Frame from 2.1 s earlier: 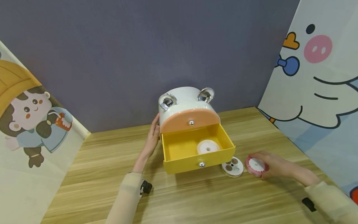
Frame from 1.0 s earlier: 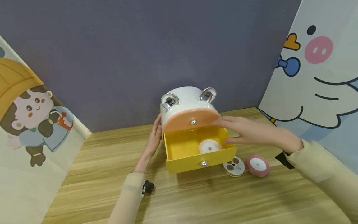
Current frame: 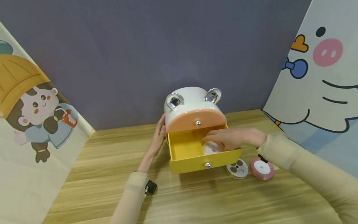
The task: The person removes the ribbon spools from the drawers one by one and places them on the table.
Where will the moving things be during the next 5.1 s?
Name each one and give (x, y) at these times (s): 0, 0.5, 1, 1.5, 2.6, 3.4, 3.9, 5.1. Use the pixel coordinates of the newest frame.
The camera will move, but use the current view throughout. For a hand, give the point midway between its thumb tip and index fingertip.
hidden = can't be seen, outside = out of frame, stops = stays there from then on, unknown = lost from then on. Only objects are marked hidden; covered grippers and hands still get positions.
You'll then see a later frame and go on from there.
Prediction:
cream ribbon spool: (213, 149) (212, 149) (213, 145) (217, 140) (255, 141) (262, 153) (256, 178) (243, 197)
right hand: (212, 147) (212, 147) (212, 149) (217, 142) (256, 142) (263, 155) (256, 180) (243, 199)

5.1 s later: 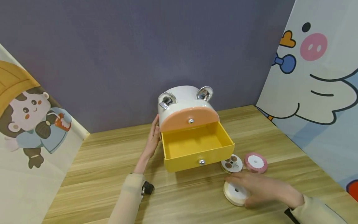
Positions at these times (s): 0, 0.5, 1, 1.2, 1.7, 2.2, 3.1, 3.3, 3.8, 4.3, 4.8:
yellow drawer: (198, 151) (198, 151) (198, 151) (198, 151) (198, 151) (198, 151) (197, 149) (197, 149) (195, 146) (194, 142) (193, 140)
right hand: (237, 194) (236, 195) (224, 191) (216, 189) (208, 173) (205, 167) (200, 164) (200, 163) (198, 158) (197, 152) (196, 147)

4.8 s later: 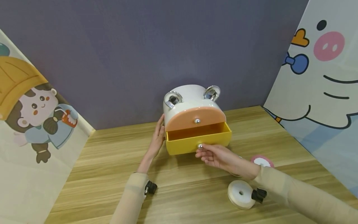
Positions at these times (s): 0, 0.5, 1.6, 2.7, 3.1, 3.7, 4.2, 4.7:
right hand: (201, 148) (200, 143) (198, 138) (197, 151) (196, 151) (197, 153) (198, 155) (198, 159)

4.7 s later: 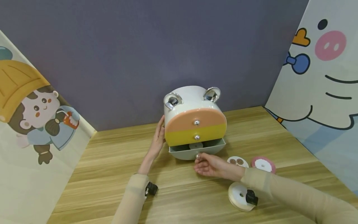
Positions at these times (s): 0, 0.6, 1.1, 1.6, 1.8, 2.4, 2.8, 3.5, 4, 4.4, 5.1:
grey-green drawer: (197, 151) (198, 154) (199, 157) (200, 161) stops
purple ribbon spool: (196, 146) (196, 146) (196, 146) (196, 146) (196, 146) (196, 146) (198, 164) (198, 162) (198, 162) (201, 160) (215, 155)
right hand: (198, 160) (200, 166) (201, 173) (202, 178) (202, 179) (203, 171) (200, 160) (200, 161) (200, 161) (202, 160) (216, 154)

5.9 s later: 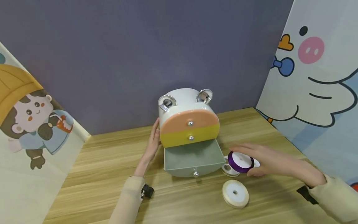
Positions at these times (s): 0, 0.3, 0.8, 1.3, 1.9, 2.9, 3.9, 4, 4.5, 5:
purple ribbon spool: (241, 161) (248, 168) (257, 179) (265, 188) (265, 192) (265, 193) (262, 191) stops
right hand: (241, 163) (248, 170) (256, 182) (264, 190) (264, 195) (263, 197) (210, 186) (205, 187) (195, 180) (194, 179)

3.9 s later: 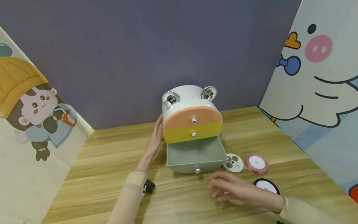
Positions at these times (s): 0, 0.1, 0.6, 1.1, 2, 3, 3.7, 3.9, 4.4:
grey-green drawer: (196, 157) (196, 157) (196, 157) (197, 157) (195, 152) (194, 148) (193, 146) stops
right hand: (212, 183) (207, 184) (197, 177) (196, 176) (196, 165) (194, 156) (193, 152) stops

